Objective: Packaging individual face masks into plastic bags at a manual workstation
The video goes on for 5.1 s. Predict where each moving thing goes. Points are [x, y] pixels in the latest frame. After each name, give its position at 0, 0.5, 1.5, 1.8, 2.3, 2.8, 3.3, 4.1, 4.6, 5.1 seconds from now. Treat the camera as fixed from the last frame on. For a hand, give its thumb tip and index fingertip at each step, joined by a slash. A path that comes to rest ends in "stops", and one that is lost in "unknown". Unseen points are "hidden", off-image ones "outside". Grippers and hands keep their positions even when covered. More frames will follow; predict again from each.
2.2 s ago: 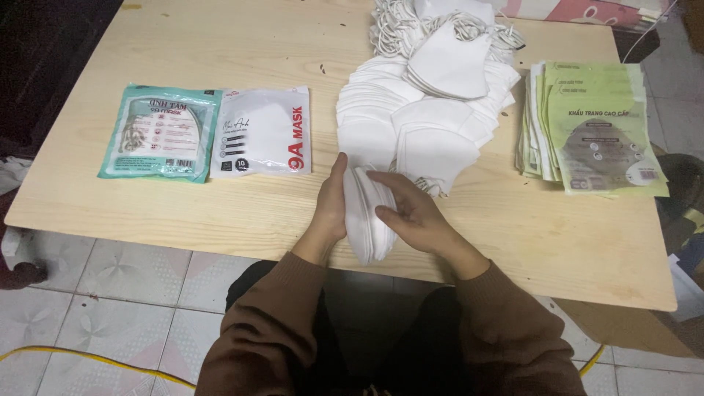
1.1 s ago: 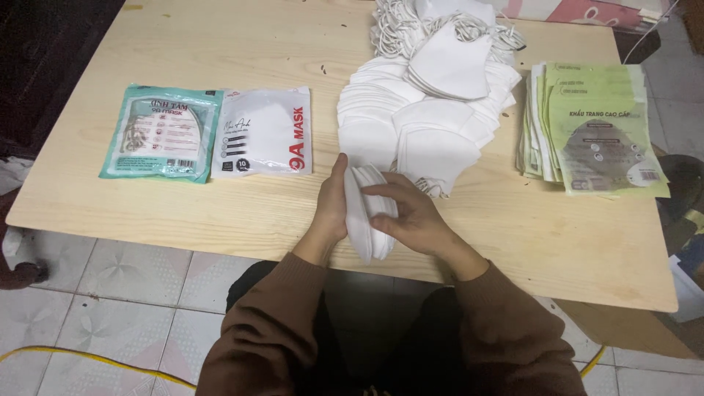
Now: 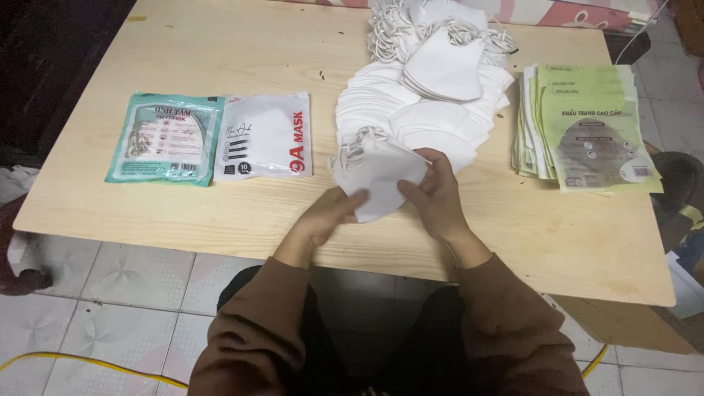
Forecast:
stack of white face masks: [381, 178] [379, 188] [281, 152] [268, 153] [283, 157] [395, 221] [432, 182] [409, 194] [402, 200] [396, 213]
green plastic mask bag: [600, 139] [600, 139] [591, 139] [505, 150] [345, 213] [332, 211] [327, 225] [335, 211] [335, 212] [350, 204]
left hand: [370, 189]/[372, 190] [376, 214]/[368, 190] [301, 179]/[297, 161] [291, 176]/[287, 175] [300, 173]/[307, 183] [385, 254]/[374, 226] [382, 200]/[372, 194] [373, 212]/[358, 187] [378, 212]/[372, 184] [379, 210]/[378, 184]
right hand: [403, 183]/[415, 154] [389, 213]/[397, 175] [574, 184]/[580, 168] [479, 173]/[481, 148] [383, 154]/[367, 150] [398, 236]/[391, 207] [435, 200]/[438, 165] [413, 204]/[419, 181] [395, 208]/[405, 197] [395, 221]/[397, 209]

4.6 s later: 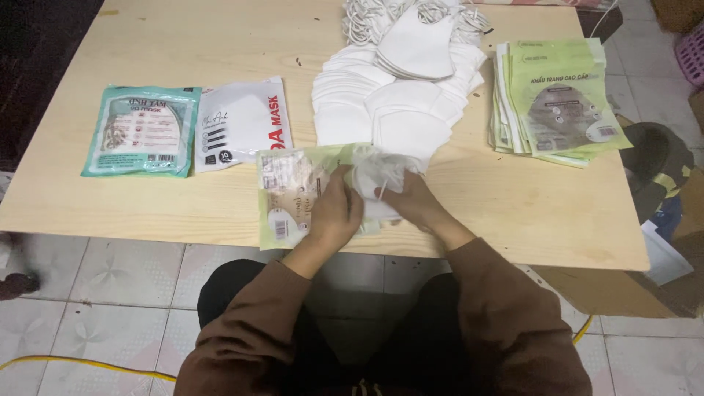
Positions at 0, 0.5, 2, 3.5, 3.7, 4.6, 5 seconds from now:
stack of white face masks: [380, 181] [370, 194] [365, 199] [324, 94] [228, 100] stops
green plastic mask bag: [313, 196] [328, 187] [370, 178] [332, 97] [220, 109] stops
white face mask: hidden hidden hidden hidden [470, 135] [406, 126] [390, 133]
left hand: [356, 195]/[349, 167] [357, 193]/[354, 167] [322, 168]/[328, 167] [431, 181]/[429, 161] [412, 174]/[411, 151] [351, 159]/[350, 138] [334, 155]/[331, 136]
right hand: [373, 189]/[384, 179] [373, 202]/[376, 192] [396, 167]/[399, 155] [342, 113]/[358, 101] [349, 110]/[377, 84] [425, 142]/[436, 114] [411, 150]/[413, 139]

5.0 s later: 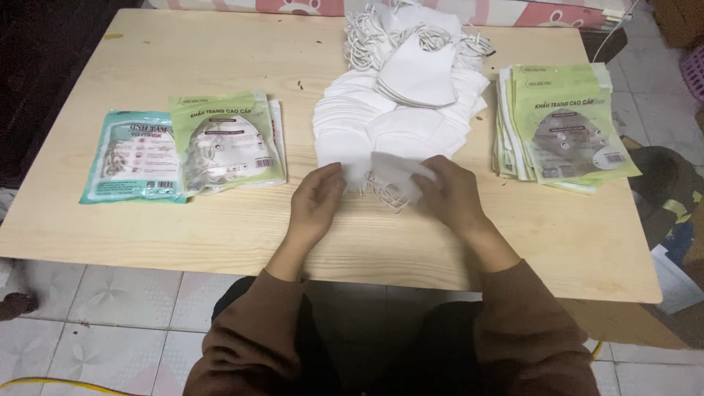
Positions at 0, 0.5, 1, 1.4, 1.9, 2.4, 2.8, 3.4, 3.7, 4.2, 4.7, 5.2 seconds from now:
white face mask: [398, 176] [357, 207] [342, 215] [339, 213] [342, 215] [337, 216] [334, 215] hidden hidden hidden hidden hidden
white face mask: hidden [399, 157] [399, 157] [399, 164] [399, 161] [403, 161] [405, 164] [372, 215] [367, 216] [367, 214] [362, 212] hidden
white face mask: hidden hidden hidden hidden hidden hidden hidden hidden [402, 156] [402, 156] [403, 159] [368, 207]
left hand: [339, 186]/[337, 166] [338, 188]/[350, 183] [335, 190]/[341, 182] [332, 187]/[344, 185] [332, 188]/[345, 184] [335, 191]/[346, 184] [332, 191]/[343, 185] [334, 190]/[347, 182] [341, 192]/[353, 184] [339, 194]/[348, 185] [334, 192]/[343, 184] [332, 188]/[344, 181]
right hand: [417, 180]/[420, 168] [408, 171]/[415, 156] [417, 167]/[427, 138] [422, 159]/[428, 147] [418, 165]/[427, 147] [421, 163]/[429, 146] [428, 148]/[429, 146] [378, 201]/[379, 190] [373, 201]/[375, 192] [415, 169]/[426, 145] [421, 160]/[422, 153] [379, 192]/[380, 187]

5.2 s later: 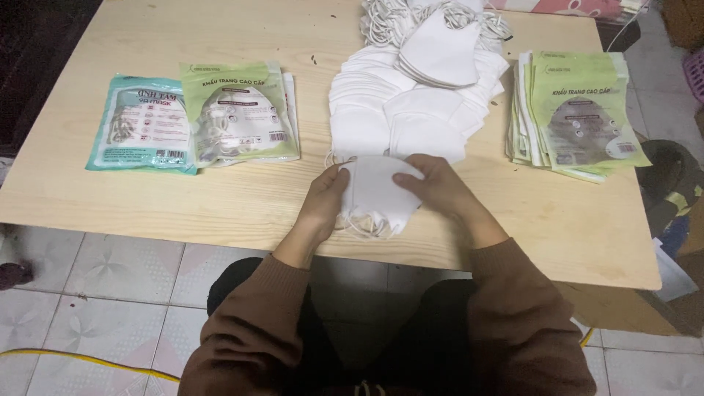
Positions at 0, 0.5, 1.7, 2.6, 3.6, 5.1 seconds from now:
white face mask: [418, 136] [418, 136] [418, 141] [382, 201] [375, 198] hidden
right hand: [394, 176]/[394, 171] [376, 189]/[378, 183] [432, 157]/[436, 138] [380, 194]/[376, 184] [431, 154]/[444, 125] [444, 133]/[455, 115]

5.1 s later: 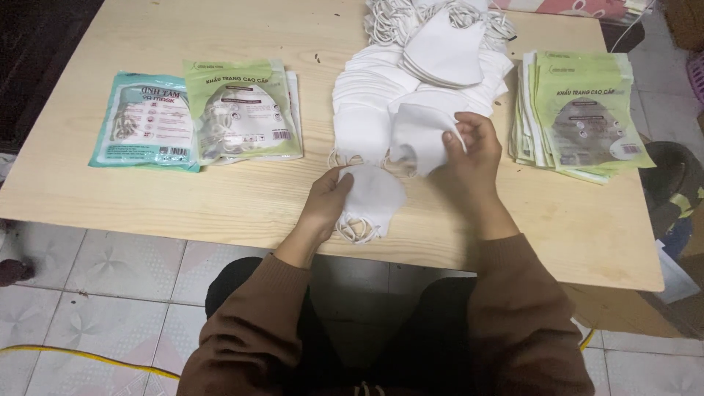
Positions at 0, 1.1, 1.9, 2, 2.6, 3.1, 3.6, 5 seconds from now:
white face mask: [425, 135] [379, 194] [375, 196] [374, 195] hidden hidden hidden hidden
white face mask: hidden [417, 131] [416, 137] [421, 131] [376, 194] [379, 195] [378, 196] hidden
white face mask: hidden hidden hidden hidden [421, 119] [421, 119] [417, 121] [378, 191]
left hand: [350, 174]/[356, 168] [354, 175]/[359, 166] [351, 175]/[355, 166] [349, 175]/[355, 167] [348, 170]/[356, 165] [356, 179]/[360, 169] [353, 184]/[368, 176] [355, 169]/[362, 171]
right hand: [447, 133]/[459, 115] [412, 156]/[415, 147] [435, 133]/[437, 131] [440, 132]/[444, 129] [388, 181]/[390, 179] [432, 134]/[433, 126] [429, 127]/[447, 89] [446, 136]/[467, 102]

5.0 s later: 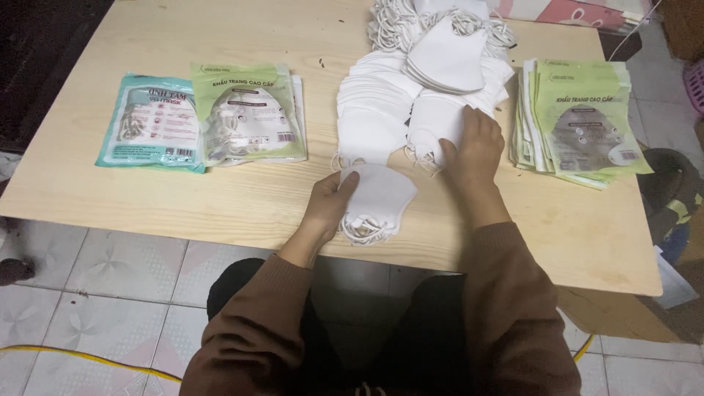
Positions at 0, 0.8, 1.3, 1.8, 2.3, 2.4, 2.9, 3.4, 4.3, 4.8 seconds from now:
white face mask: [437, 125] [437, 127] [425, 138] [375, 187] [374, 187] [374, 187] [362, 183] [360, 184] hidden hidden
white face mask: hidden hidden hidden [368, 131] [368, 131] [368, 131] [368, 131] [364, 134] [387, 154] [367, 186]
left hand: [358, 172]/[364, 175] [354, 171]/[362, 173] [349, 168]/[357, 171] [340, 157]/[361, 162] [354, 170]/[358, 168] [355, 172]/[358, 168] [342, 170]/[346, 163] [332, 179]/[343, 164] [327, 158]/[344, 162] [341, 168]/[347, 166]
right hand: [447, 141]/[468, 108] [447, 144]/[461, 123] [433, 136]/[441, 129] [387, 179]/[392, 173] [384, 183]/[388, 176] [384, 183]/[386, 175] [392, 155]/[395, 154] [389, 142]/[398, 120] [423, 140]/[424, 138] [416, 151]/[417, 145]

